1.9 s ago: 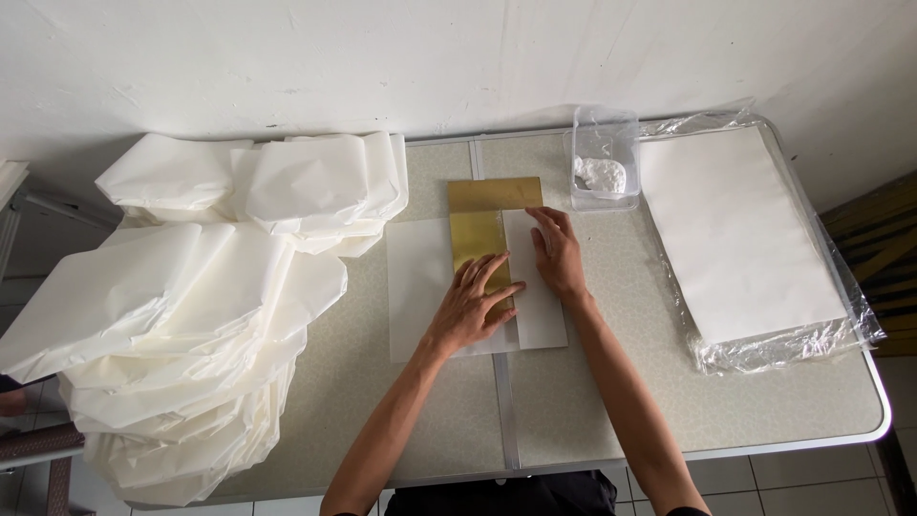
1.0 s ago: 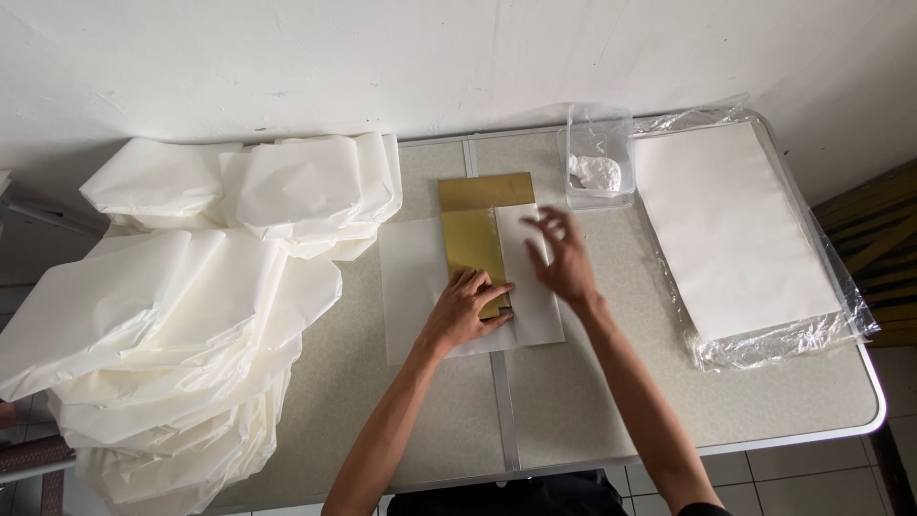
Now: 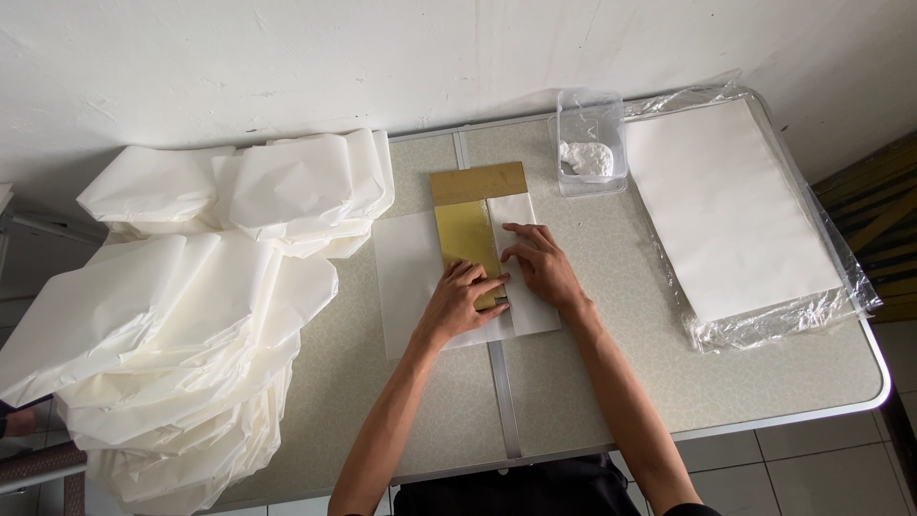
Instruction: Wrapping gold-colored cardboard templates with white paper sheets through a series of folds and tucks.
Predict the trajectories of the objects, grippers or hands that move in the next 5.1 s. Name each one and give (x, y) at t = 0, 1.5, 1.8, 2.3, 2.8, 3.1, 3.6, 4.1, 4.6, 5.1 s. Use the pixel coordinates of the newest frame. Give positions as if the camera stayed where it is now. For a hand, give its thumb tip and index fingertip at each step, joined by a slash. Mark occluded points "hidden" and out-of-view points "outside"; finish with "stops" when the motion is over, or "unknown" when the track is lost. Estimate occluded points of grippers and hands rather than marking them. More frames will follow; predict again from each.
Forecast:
right hand: (517, 253)/(504, 257) (530, 251)/(509, 267) (536, 247)/(503, 253) (534, 252)/(500, 257) (537, 257)/(502, 265) (537, 253)/(499, 257) (535, 258)/(504, 262) (535, 247)/(529, 215) (535, 227)/(526, 209) (554, 183)/(584, 162)

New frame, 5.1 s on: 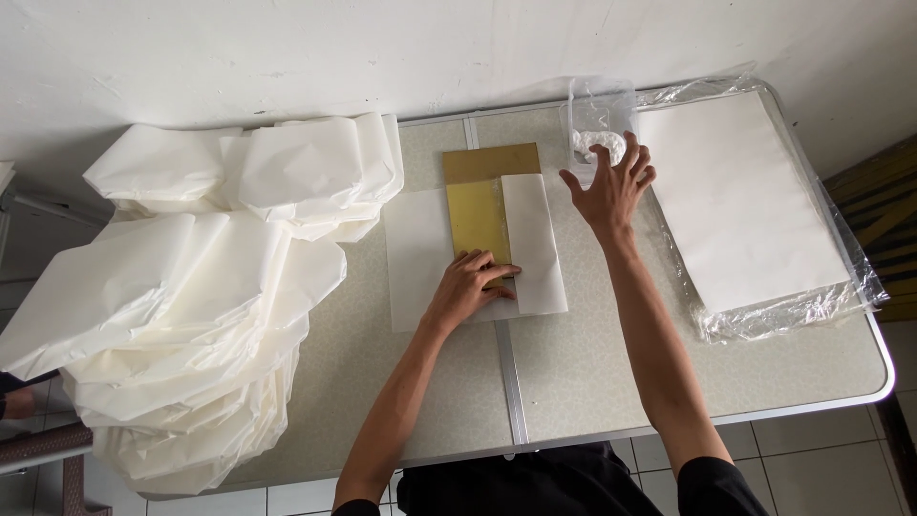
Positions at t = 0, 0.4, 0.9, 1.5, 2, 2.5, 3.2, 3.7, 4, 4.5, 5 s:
white paper sheet: (480, 251) (478, 250) (467, 236) (468, 238) (468, 239) (470, 239) (470, 238) (468, 236) (468, 238) (477, 243) (487, 246)
left hand: (515, 296)/(513, 270) (514, 296)/(514, 273) (499, 278)/(489, 260) (495, 272)/(491, 265) (496, 273)/(490, 265) (496, 272)/(490, 266) (498, 271)/(490, 264) (498, 271)/(488, 265) (497, 267)/(488, 269) (484, 255)/(486, 255) (429, 253)/(410, 235)
right hand: (565, 173)/(595, 152) (556, 184)/(563, 161) (526, 259)/(517, 238) (536, 255)/(510, 251) (540, 254)/(507, 248) (536, 254)/(509, 262) (533, 270)/(510, 296) (536, 259)/(509, 276) (538, 262)/(511, 283) (534, 226)/(523, 197) (534, 226)/(520, 197)

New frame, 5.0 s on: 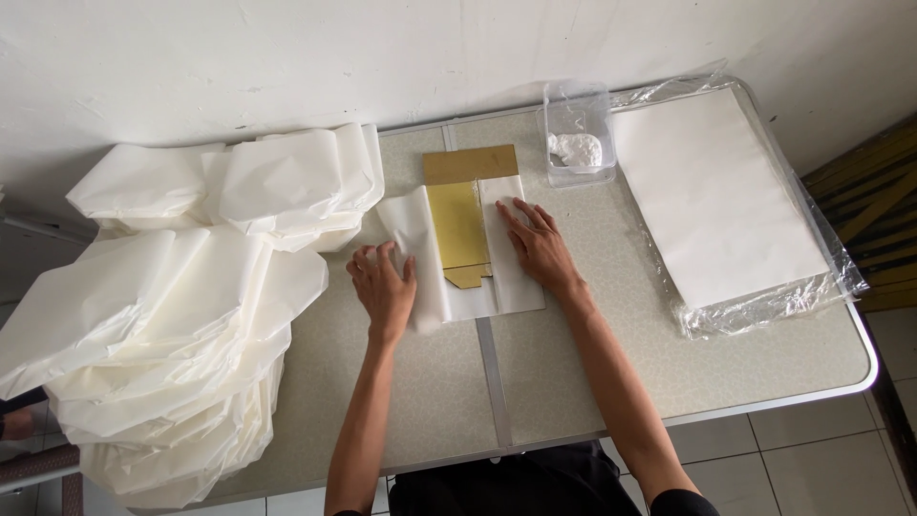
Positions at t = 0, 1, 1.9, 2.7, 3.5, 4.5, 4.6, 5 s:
white paper sheet: (467, 252) (475, 249) (481, 248) (481, 249) (480, 248) (483, 247) stops
left hand: (410, 262)/(391, 244) (470, 243)/(411, 208) (492, 264)/(475, 215) (494, 269)/(479, 217) (508, 311)/(490, 233) (453, 187)/(456, 165) (449, 184)/(450, 161) (459, 193)/(446, 162)
right hand: (512, 231)/(497, 203) (513, 233)/(499, 203) (512, 232)/(499, 206) (510, 233)/(497, 207) (511, 234)/(500, 207) (521, 225)/(505, 201) (520, 225)/(504, 203) (516, 224)/(511, 188)

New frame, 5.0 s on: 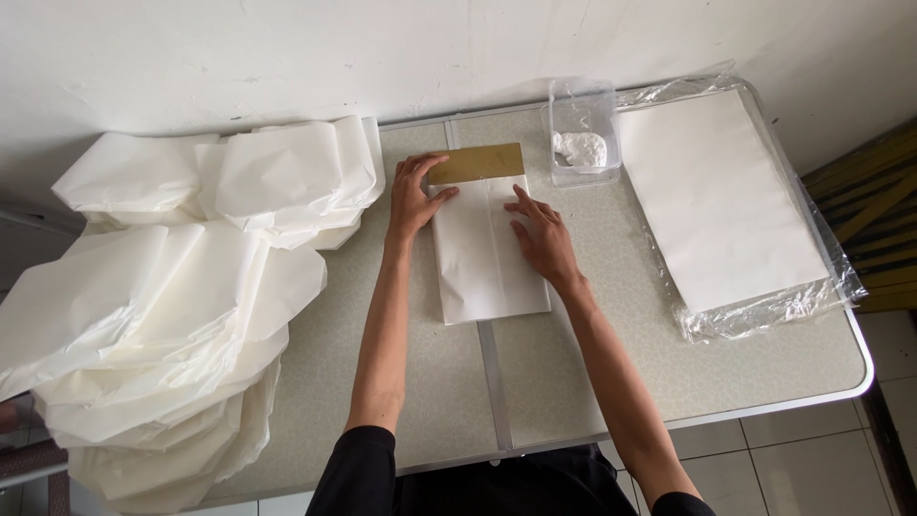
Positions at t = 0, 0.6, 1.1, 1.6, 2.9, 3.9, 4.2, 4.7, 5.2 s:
left hand: (460, 189)/(447, 157) (459, 191)/(448, 144) (461, 188)/(443, 143) (469, 210)/(479, 200) (492, 328)/(475, 272) (494, 259)/(494, 257) (492, 264)/(494, 259) (491, 281)/(486, 264) (497, 305)/(487, 262)
right hand: (518, 222)/(514, 186) (433, 256)/(448, 174) (433, 324)/(445, 236) (524, 252)/(507, 217) (522, 325)/(515, 249) (495, 306)/(513, 220) (498, 317)/(514, 227) (503, 317)/(503, 233) (513, 263)/(492, 239)

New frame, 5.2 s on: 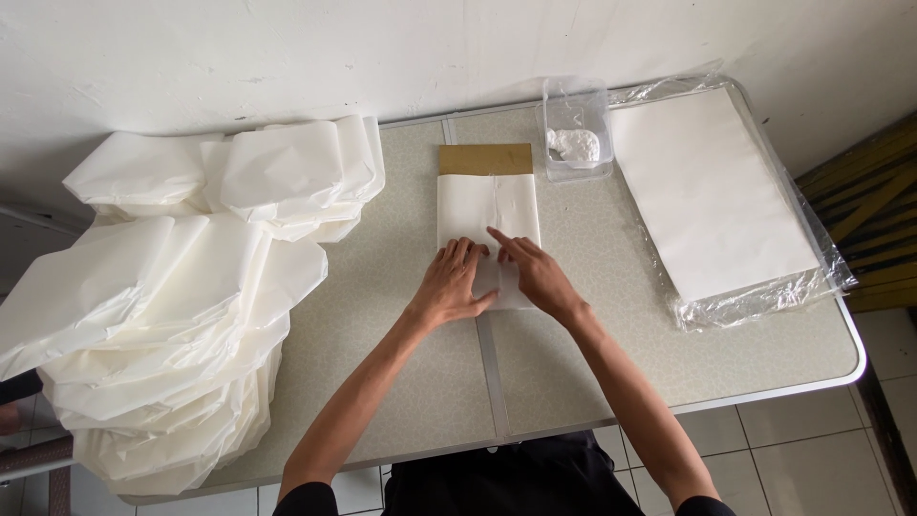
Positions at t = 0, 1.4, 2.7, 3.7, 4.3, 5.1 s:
left hand: (496, 297)/(485, 256) (501, 310)/(484, 261) (498, 233)/(499, 233) (466, 255)/(481, 240) (455, 266)/(467, 244) (470, 276)/(467, 254)
right hand: (511, 256)/(490, 233) (518, 298)/(497, 228) (508, 256)/(509, 205) (530, 265)/(523, 222) (529, 262)/(524, 229) (511, 252)/(480, 261)

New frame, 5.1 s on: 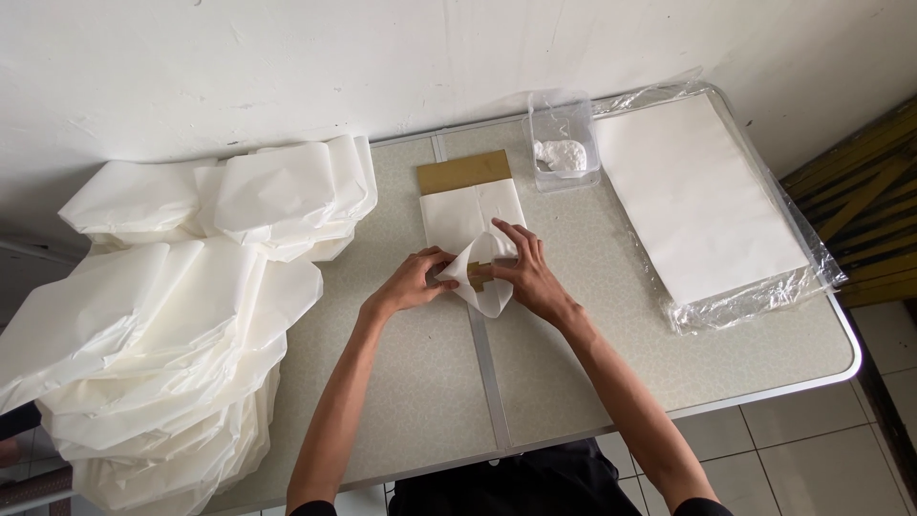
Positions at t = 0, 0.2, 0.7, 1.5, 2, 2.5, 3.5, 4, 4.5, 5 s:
left hand: (464, 287)/(461, 265) (467, 288)/(462, 267) (467, 275)/(458, 269) (501, 241)/(508, 233) (497, 242)/(493, 196) (448, 272)/(456, 215) (483, 227)/(463, 187) (486, 221)/(458, 190) stops
right hand: (504, 263)/(474, 273) (505, 264)/(468, 283) (517, 255)/(495, 215) (523, 254)/(519, 227) (518, 262)/(513, 236) (514, 261)/(510, 233) (490, 226)/(518, 189) (488, 215)/(524, 183) (497, 281)/(521, 213) (499, 292)/(515, 214)

